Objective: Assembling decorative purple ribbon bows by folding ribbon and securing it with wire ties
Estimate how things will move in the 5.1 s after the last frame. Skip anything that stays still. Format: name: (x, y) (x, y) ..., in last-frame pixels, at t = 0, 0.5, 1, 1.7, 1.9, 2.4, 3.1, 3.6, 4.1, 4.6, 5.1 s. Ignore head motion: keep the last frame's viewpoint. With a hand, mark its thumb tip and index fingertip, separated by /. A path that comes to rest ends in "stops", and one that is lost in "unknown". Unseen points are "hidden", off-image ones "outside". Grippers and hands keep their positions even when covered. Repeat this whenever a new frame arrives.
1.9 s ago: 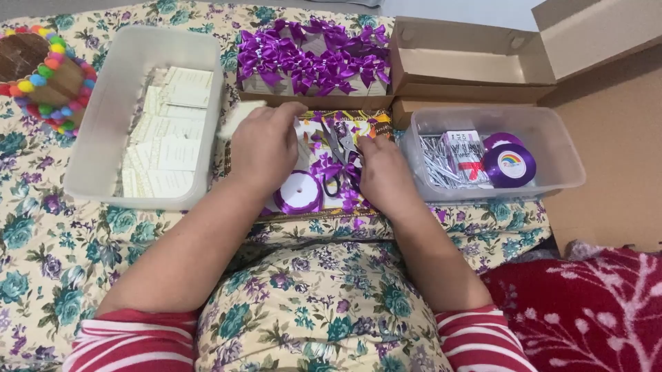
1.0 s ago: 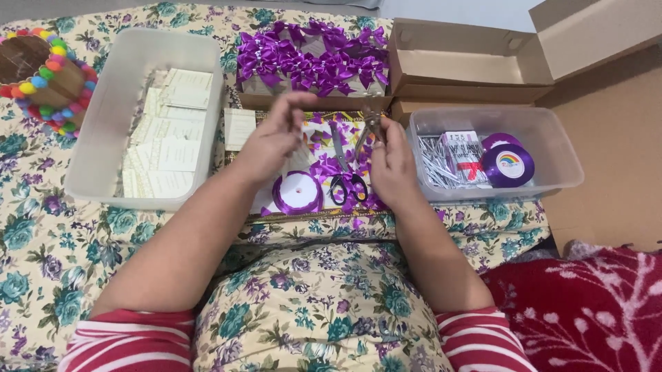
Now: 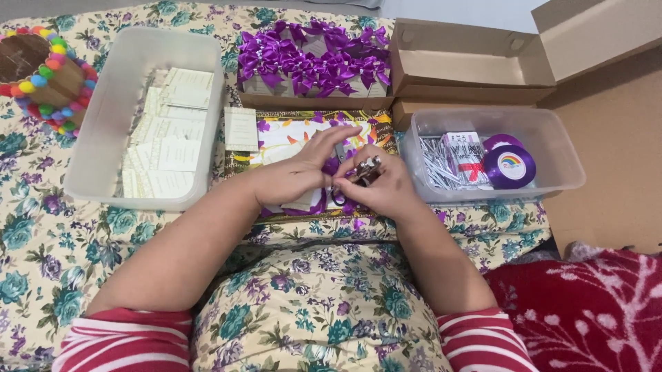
cream paper tag: (323, 186) (320, 142) (313, 131) (321, 141) (322, 142) (321, 144) (321, 144) (300, 111) (287, 112) (305, 128) (329, 171)
metal hole punch: (366, 169) (382, 137) (362, 145) (359, 154) (359, 156) (358, 157) (357, 156) (355, 135) stops
purple ribbon bow with wire tie: (329, 167) (329, 167) (329, 167) (329, 167) (329, 167) (329, 167) (329, 167) (329, 167) (329, 167) (332, 164) (364, 135)
left hand: (326, 181)/(357, 124) (324, 141)/(325, 133) (321, 139)/(309, 122) (329, 153)/(324, 131) (329, 153)/(325, 132) (328, 154)/(326, 135) (327, 155)/(325, 136) (301, 118)/(291, 110) (290, 116)/(285, 85) (297, 127)/(307, 102) (326, 170)/(333, 137)
right hand: (336, 184)/(355, 177) (367, 158)/(370, 145) (365, 162)/(351, 133) (363, 171)/(362, 169) (363, 172)/(364, 171) (365, 173)/(367, 176) (364, 173)/(367, 175) (356, 149)/(371, 127) (349, 162)/(353, 158) (351, 175)/(347, 170) (372, 142)/(378, 142)

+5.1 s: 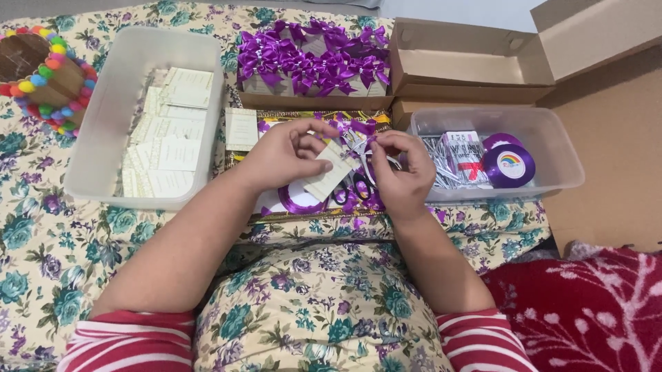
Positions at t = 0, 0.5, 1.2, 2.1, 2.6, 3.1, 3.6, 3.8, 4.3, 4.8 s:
purple ribbon bow with wire tie: (364, 134) (368, 133) (365, 138) (349, 143) (344, 143) (341, 144) (340, 151) stops
left hand: (326, 170)/(333, 137) (324, 165)/(331, 152) (326, 166)/(331, 153) (324, 167)/(330, 152) (326, 168)/(334, 136) (328, 164)/(332, 138) (326, 154)/(325, 150) (328, 156)/(328, 154) (331, 171)/(334, 156) (333, 168)/(334, 144)
right hand: (371, 141)/(378, 142) (376, 140)/(381, 140) (366, 148)/(372, 145) (355, 157)/(359, 155) (357, 157)/(355, 151) (349, 162)/(348, 150) (346, 166)/(343, 154) (347, 164)/(344, 153) (349, 167)/(349, 155) (353, 164)/(352, 157)

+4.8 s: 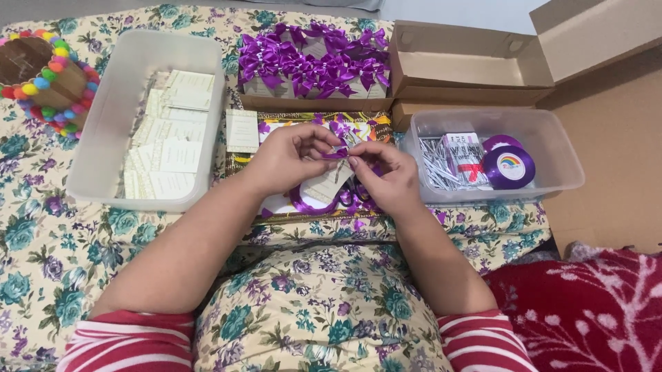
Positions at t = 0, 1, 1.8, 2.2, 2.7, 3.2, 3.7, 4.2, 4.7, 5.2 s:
cream paper tag: (329, 181) (326, 185) (324, 171) (323, 171) (322, 178) (325, 193) (333, 202) (332, 203) (334, 195) (333, 206)
purple ribbon bow with wire tie: (340, 153) (341, 157) (338, 143) (337, 145) (340, 152) (338, 161) (343, 170) (341, 170) (341, 167) (345, 175)
left hand: (334, 168)/(335, 145) (328, 163)/(333, 154) (324, 149)/(324, 139) (326, 155)/(328, 144) (327, 159)/(330, 148) (329, 170)/(333, 161) (332, 184)/(337, 171) (334, 183)/(336, 172) (333, 175)/(336, 171) (332, 183)/(337, 179)
right hand: (353, 164)/(352, 157) (345, 165)/(344, 153) (335, 169)/(341, 167) (336, 164)/(341, 163) (335, 168)/(330, 169) (342, 164)/(340, 164) (351, 163)/(350, 161) (348, 164)/(350, 161) (360, 160)/(348, 157) (350, 163)/(342, 162)

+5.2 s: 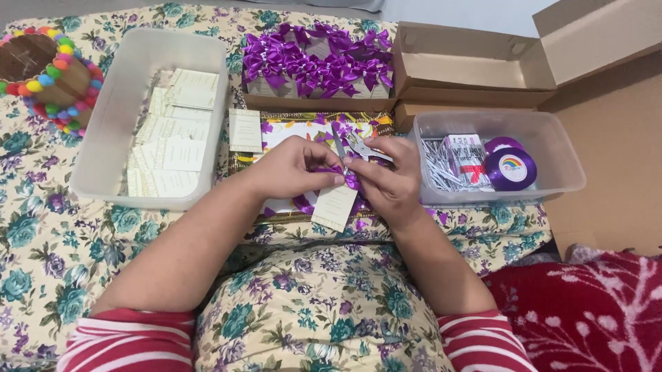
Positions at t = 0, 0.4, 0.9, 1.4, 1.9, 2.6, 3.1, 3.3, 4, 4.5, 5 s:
cream paper tag: (334, 207) (339, 197) (338, 203) (339, 197) (339, 200) (337, 189) (338, 187) (336, 187) stops
purple ribbon bow with wire tie: (346, 176) (348, 173) (349, 176) (347, 172) (348, 175) (344, 163) (344, 158) (339, 156) (341, 160) (341, 156) (341, 161)
left hand: (334, 184)/(338, 179) (337, 181)/(339, 168) (333, 183)/(335, 172) (330, 178)/(337, 168) (330, 182)/(338, 174) (326, 170)/(334, 158) (325, 164)/(333, 156) (329, 162)/(334, 154) (331, 162)/(332, 161) (333, 159)/(336, 157) (331, 174)/(335, 166)
right hand: (352, 163)/(343, 162) (348, 164)/(347, 163) (349, 165)/(348, 163) (353, 168)/(349, 164) (354, 173)/(351, 164) (356, 168)/(347, 160) (346, 166)/(348, 151) (344, 164)/(343, 159) (338, 173)/(334, 170) (334, 176)/(331, 172) (351, 159)/(351, 160)

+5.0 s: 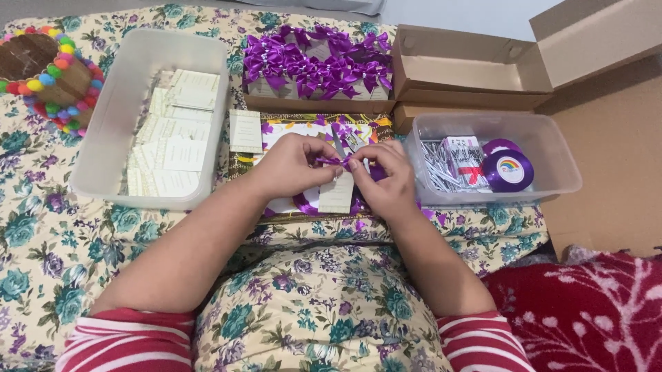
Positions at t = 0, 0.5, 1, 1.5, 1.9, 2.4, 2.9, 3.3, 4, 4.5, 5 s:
cream paper tag: (336, 192) (335, 197) (339, 185) (340, 184) (339, 187) (337, 187) (334, 175) (335, 182) (330, 189) stops
purple ribbon bow with wire tie: (342, 162) (347, 168) (343, 149) (343, 157) (345, 155) (344, 154) (340, 146) (343, 153) (345, 160) (347, 163) (341, 158)
left hand: (332, 175)/(337, 167) (332, 175)/(337, 170) (331, 156)/(330, 154) (332, 173)/(333, 169) (334, 163)/(336, 157) (332, 163)/(336, 159) (329, 150)/(332, 148) (331, 156)/(335, 153) (335, 165)/(336, 161) (336, 168)/(337, 165) (328, 166)/(335, 162)
right hand: (353, 160)/(353, 161) (363, 159)/(355, 160) (356, 158)/(357, 157) (357, 156)/(359, 153) (350, 158)/(356, 148) (354, 159)/(364, 149) (353, 162)/(358, 153) (358, 156)/(355, 151) (346, 174)/(353, 159) (352, 167)/(355, 156) (337, 176)/(339, 170)

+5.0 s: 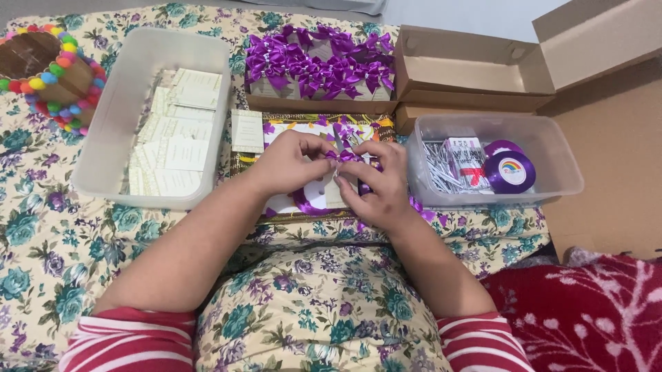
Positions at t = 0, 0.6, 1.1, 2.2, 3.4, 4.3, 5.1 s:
left hand: (329, 165)/(336, 162) (334, 175)/(338, 166) (336, 177)/(338, 170) (337, 168)/(339, 155) (339, 174)/(345, 146) (337, 166)/(339, 153) (335, 160)/(338, 153)
right hand: (337, 175)/(339, 169) (349, 164)/(350, 162) (351, 161)/(355, 157) (350, 163)/(348, 154) (354, 165)/(351, 167) (356, 159)/(371, 147) (349, 166)/(368, 147)

